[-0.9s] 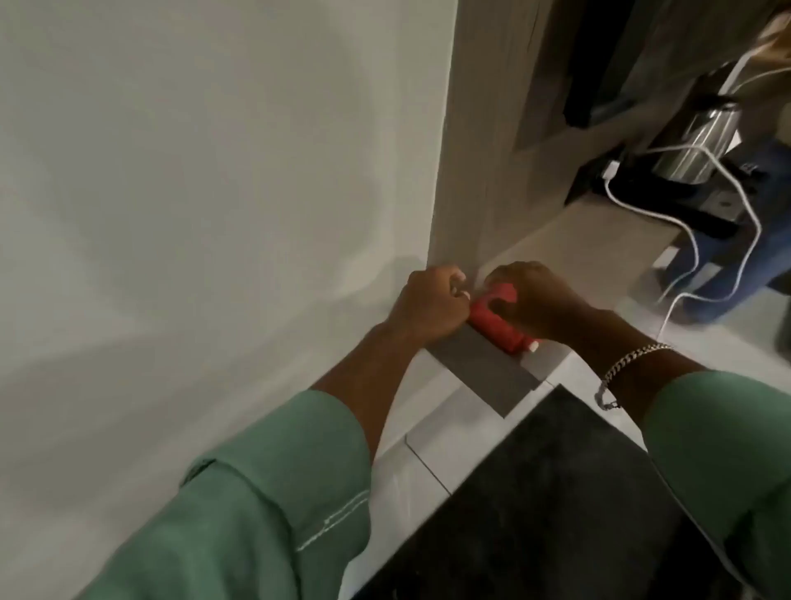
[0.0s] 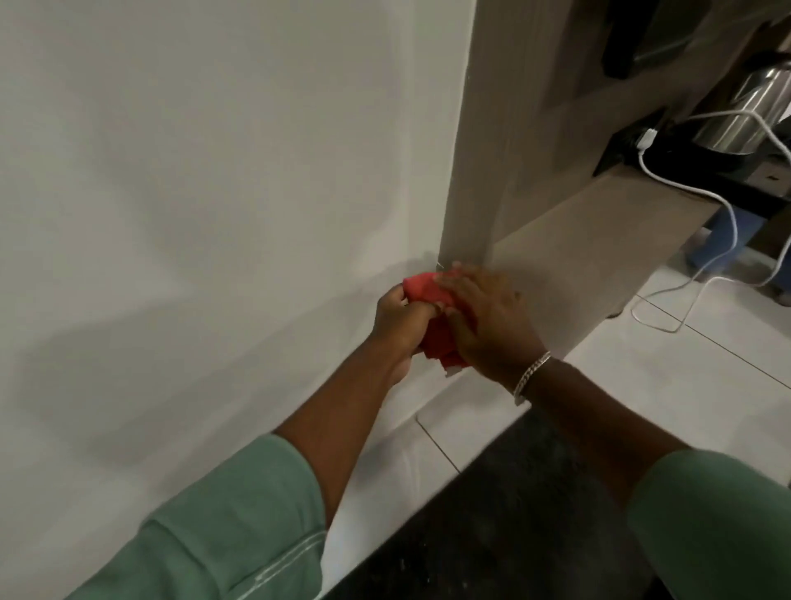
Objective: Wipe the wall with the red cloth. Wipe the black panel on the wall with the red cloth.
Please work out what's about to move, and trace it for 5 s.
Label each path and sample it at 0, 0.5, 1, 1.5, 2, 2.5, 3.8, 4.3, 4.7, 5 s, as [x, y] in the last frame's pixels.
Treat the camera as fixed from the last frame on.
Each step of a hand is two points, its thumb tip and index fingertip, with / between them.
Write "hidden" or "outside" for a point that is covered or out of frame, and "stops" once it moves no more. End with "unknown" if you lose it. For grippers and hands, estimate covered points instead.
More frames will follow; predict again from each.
folded red cloth: [436, 320] outside hidden hidden hidden hidden hidden hidden hidden hidden
right hand: [446, 308]/[436, 276] outside unknown

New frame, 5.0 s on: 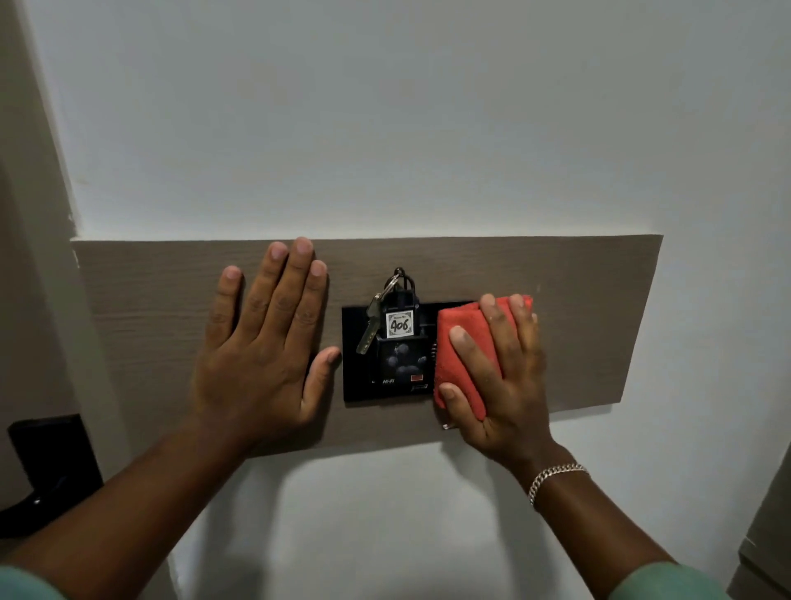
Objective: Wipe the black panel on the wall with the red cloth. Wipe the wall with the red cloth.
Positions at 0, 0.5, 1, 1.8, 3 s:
folded red cloth: [475, 354] [453, 337] [408, 356] [460, 357] [702, 525]
left hand: [329, 336]/[307, 256] [327, 336]/[305, 254] [327, 335]/[306, 255] [325, 337]/[306, 255] [710, 516]/[686, 498]
right hand: [448, 371]/[462, 320] [443, 341]/[479, 286] [369, 384]/[391, 321] [430, 380]/[459, 322] [730, 526]/[710, 525]

